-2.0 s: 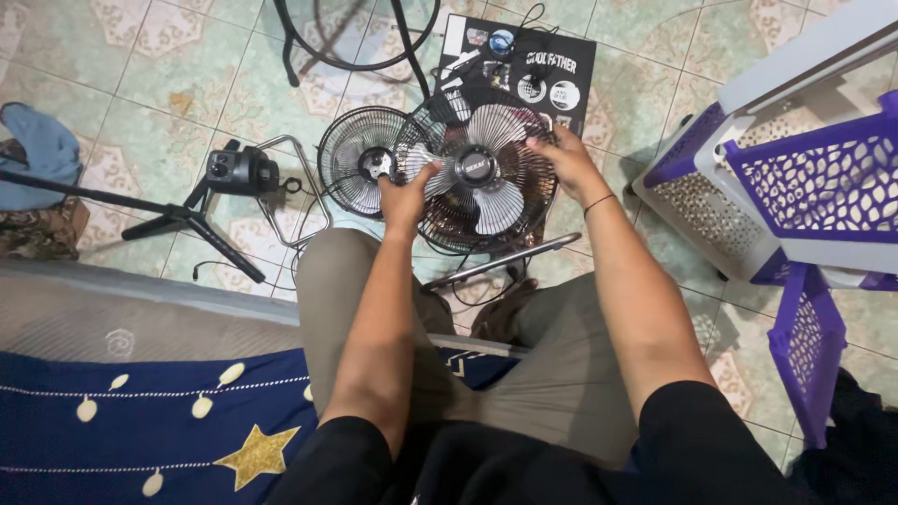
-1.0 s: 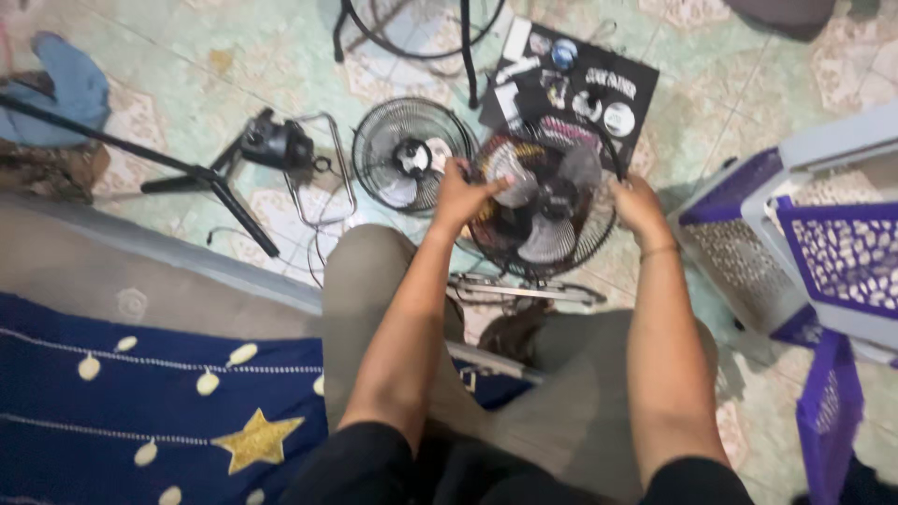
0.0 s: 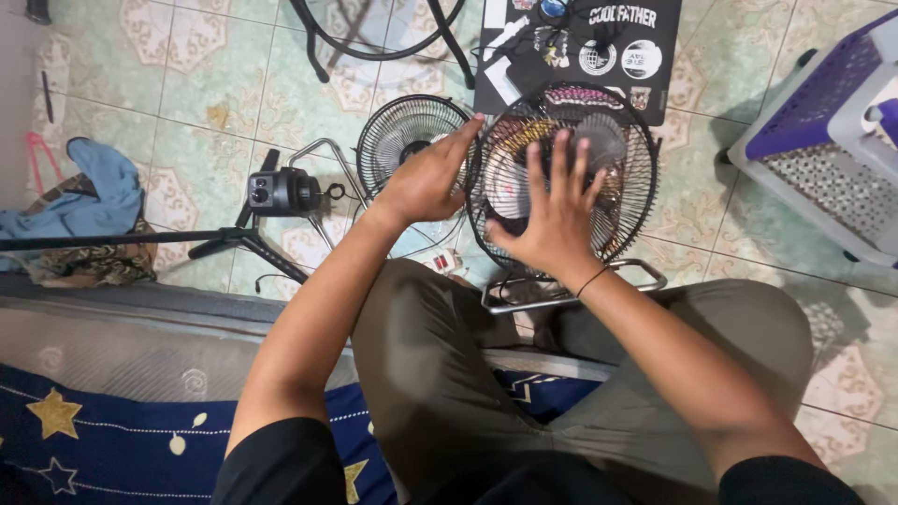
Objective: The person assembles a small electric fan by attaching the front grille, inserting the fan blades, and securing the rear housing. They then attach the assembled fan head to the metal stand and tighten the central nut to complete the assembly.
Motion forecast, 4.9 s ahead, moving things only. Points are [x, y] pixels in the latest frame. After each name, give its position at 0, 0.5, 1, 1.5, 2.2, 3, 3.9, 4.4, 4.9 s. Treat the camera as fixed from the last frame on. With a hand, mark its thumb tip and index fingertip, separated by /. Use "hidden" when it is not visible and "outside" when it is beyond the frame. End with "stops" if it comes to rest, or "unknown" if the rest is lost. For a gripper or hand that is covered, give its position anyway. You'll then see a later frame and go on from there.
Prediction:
black fan with silver blades and chrome stand: [558, 189] [560, 188] [561, 186] [562, 193] [559, 184] [562, 195] [538, 202] [544, 205] [514, 208]
round black wire front grille: [568, 180] [568, 177] [568, 176] [567, 183] [565, 174] [566, 183] [545, 188] [564, 193] [514, 184]
left hand: [453, 193]/[476, 126] [456, 190]/[486, 138] [456, 195]/[484, 139] [475, 167]/[454, 206] [473, 156]/[463, 188] [457, 161]/[436, 166] [494, 181]/[438, 134] [534, 174]/[490, 135] [471, 175]/[439, 174]
right hand: [487, 227]/[539, 143] [480, 240]/[525, 147] [482, 242]/[523, 149] [484, 239]/[525, 148] [478, 233]/[523, 146] [476, 236]/[523, 147] [633, 246]/[654, 265] [582, 273]/[636, 258] [604, 272]/[650, 245]

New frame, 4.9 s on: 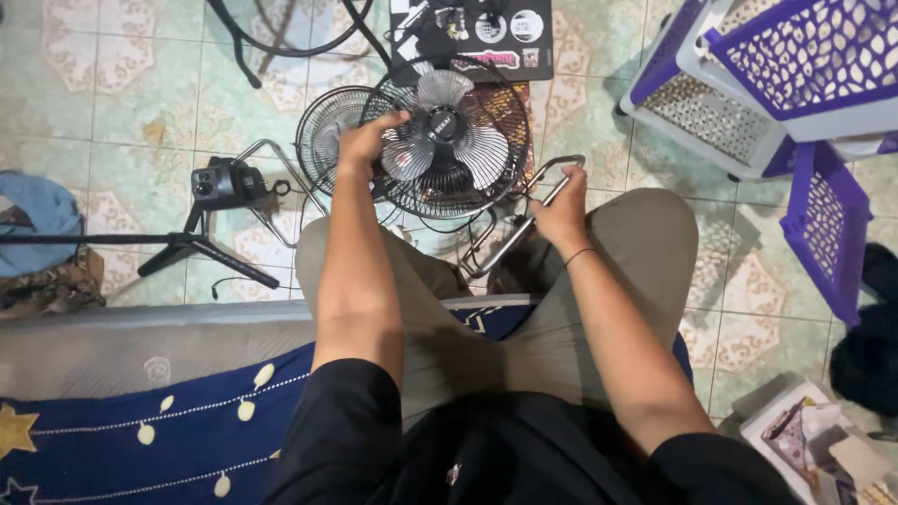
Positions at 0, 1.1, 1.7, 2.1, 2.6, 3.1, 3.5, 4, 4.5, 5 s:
black fan with silver blades and chrome stand: [446, 147] [436, 144] [440, 132] [429, 128] [434, 130] [437, 129] [439, 130] [462, 145] [484, 147] [484, 146]
round black wire front grille: [442, 125] [429, 120] [437, 115] [431, 113] [433, 116] [436, 116] [438, 118] [464, 134] [490, 135] [486, 132]
left hand: [401, 115]/[378, 129] [388, 116]/[379, 127] [475, 136]/[458, 77] [480, 175]/[462, 71] [471, 175]/[456, 75] [467, 176]/[457, 76] [468, 175]/[457, 76] [522, 194]/[496, 100] [486, 123]/[444, 76] [460, 109]/[405, 85]
right hand: [534, 197]/[566, 164] [558, 186]/[544, 205] [492, 179]/[487, 177] [461, 206]/[463, 188] [469, 204]/[462, 196] [462, 205]/[462, 200] [463, 205]/[467, 206] [557, 192]/[575, 200] [534, 172]/[552, 151] [520, 223]/[556, 166]

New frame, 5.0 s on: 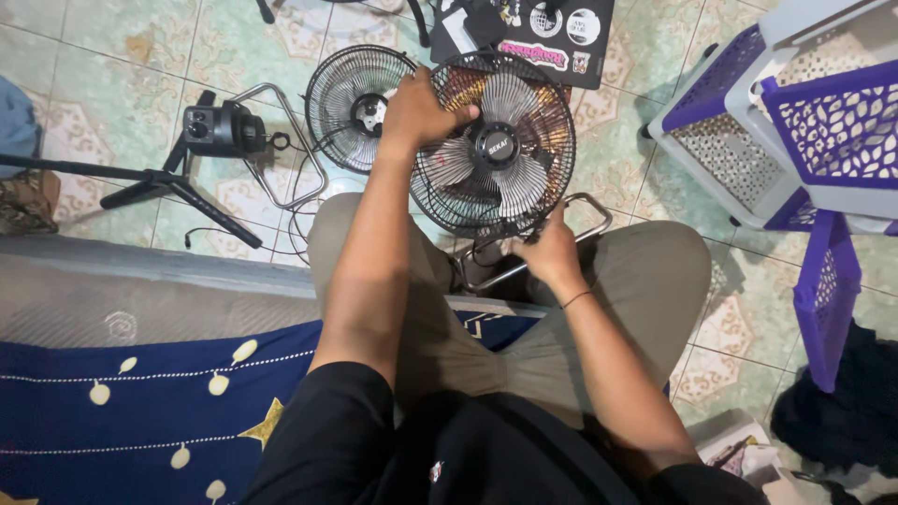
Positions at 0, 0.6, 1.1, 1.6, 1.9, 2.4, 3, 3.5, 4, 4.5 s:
black fan with silver blades and chrome stand: [490, 157] [488, 157] [481, 157] [481, 159] [479, 160] [485, 167] [482, 167] [489, 166] [498, 166] [467, 167]
round black wire front grille: [495, 143] [491, 137] [488, 141] [492, 145] [493, 149] [504, 150] [507, 138] [545, 137] [728, 88] [688, 151]
left hand: [475, 113]/[419, 69] [464, 103]/[415, 80] [460, 107]/[413, 84] [458, 108]/[413, 89] [459, 110]/[409, 80] [458, 113]/[410, 86] [456, 100]/[416, 89] [440, 55]/[431, 82] [451, 84]/[442, 88] [414, 93]/[415, 87]
right hand: [509, 244]/[557, 194] [507, 239]/[570, 181] [515, 230]/[572, 181] [527, 182]/[552, 158] [523, 180]/[557, 158] [539, 165]/[576, 147] [562, 152]/[592, 133] [641, 127]/[636, 135] [812, 101]/[814, 127] [694, 164]/[715, 178]

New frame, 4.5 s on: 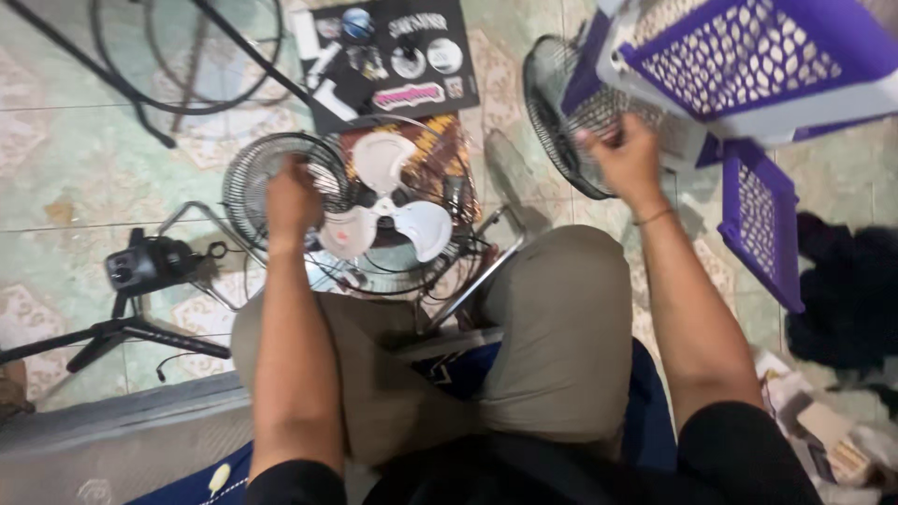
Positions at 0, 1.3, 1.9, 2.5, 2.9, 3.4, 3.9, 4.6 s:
black fan with silver blades and chrome stand: [383, 210] [341, 208] [343, 216] [347, 215] [348, 213] [349, 210] [358, 205] [385, 179]
round black wire front grille: [578, 119] [489, 184] [509, 165] [501, 157] [498, 153] [485, 171] [496, 155] [514, 143]
left hand: [303, 166]/[305, 158] [251, 149]/[253, 153] [256, 151]/[255, 154] [261, 155]/[258, 157] [261, 152]/[259, 157] [261, 147]/[261, 153] [270, 149]/[270, 149] [304, 151]/[291, 129]
right hand: [578, 134]/[605, 138] [553, 158]/[545, 165] [584, 136]/[587, 134] [559, 165]/[561, 144] [552, 156]/[563, 138] [546, 158]/[545, 137] [519, 145]/[524, 128] [482, 180]/[473, 157]

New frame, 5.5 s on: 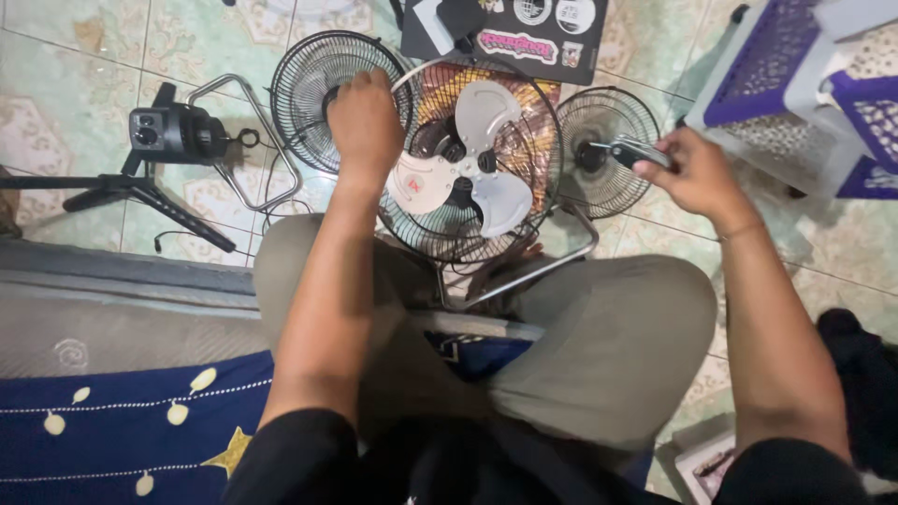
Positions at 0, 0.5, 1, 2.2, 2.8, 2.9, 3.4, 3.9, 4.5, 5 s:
black fan with silver blades and chrome stand: [467, 166] [494, 163] [487, 157] [485, 162] [490, 164] stops
stubby black-handled screwdriver: [638, 156] [623, 261] [550, 267] [568, 257] [577, 255] [577, 253] [579, 253] [574, 249] [564, 245] [541, 253]
left hand: [377, 112]/[379, 90] [452, 117]/[459, 93] [462, 159]/[465, 155] [489, 159]/[500, 131] [480, 151]/[490, 147] [485, 150]/[498, 146] [496, 154]/[499, 145] [480, 159]/[477, 149] [455, 167]/[455, 160] [443, 112]/[436, 68]
right hand: [635, 169]/[661, 147] [663, 230]/[615, 235] [558, 245]/[543, 238] [542, 250]/[551, 226] [544, 248]/[554, 222] [544, 248]/[554, 223] [545, 244]/[557, 219] [544, 246]/[561, 220] [549, 241]/[566, 220] [534, 249]/[550, 226]

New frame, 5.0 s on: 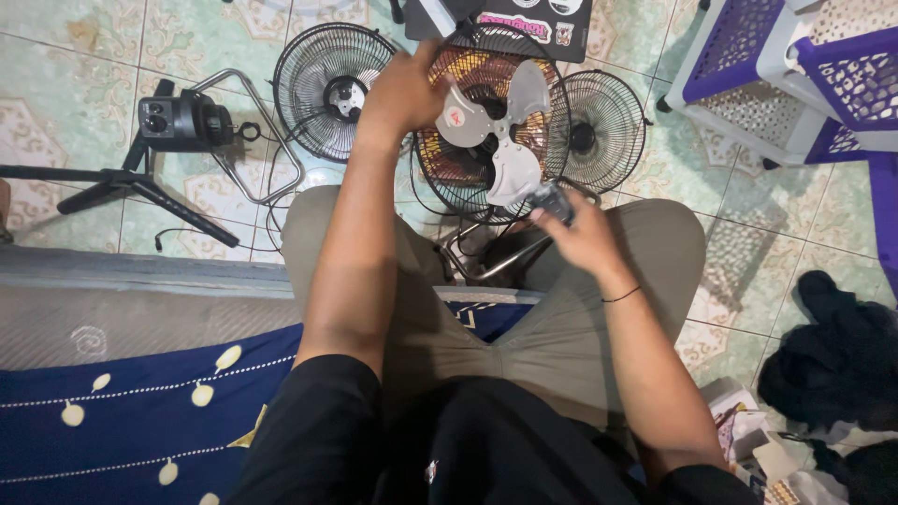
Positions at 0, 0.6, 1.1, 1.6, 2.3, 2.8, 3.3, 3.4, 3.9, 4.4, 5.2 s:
stubby black-handled screwdriver: [553, 203] [538, 225] [574, 187] [541, 152] [537, 147] [523, 146] [521, 146] [522, 145] [515, 142] [510, 145] [503, 145]
left hand: [447, 81]/[440, 37] [419, 91]/[416, 80] [417, 108]/[407, 107] [467, 100]/[479, 94] [499, 139]/[464, 114] [496, 135]/[470, 110] [494, 134]/[468, 109] [494, 133]/[469, 110] [495, 136]/[467, 113] [497, 138]/[463, 116] [495, 134]/[457, 111]
right hand: [535, 216]/[548, 196] [532, 242]/[539, 203] [555, 212]/[571, 178] [544, 152]/[547, 169] [547, 130]/[538, 149] [512, 153]/[529, 131] [509, 148]/[529, 132] [510, 147]/[530, 132] [501, 153]/[522, 133] [495, 154]/[519, 141] [490, 150]/[514, 134]

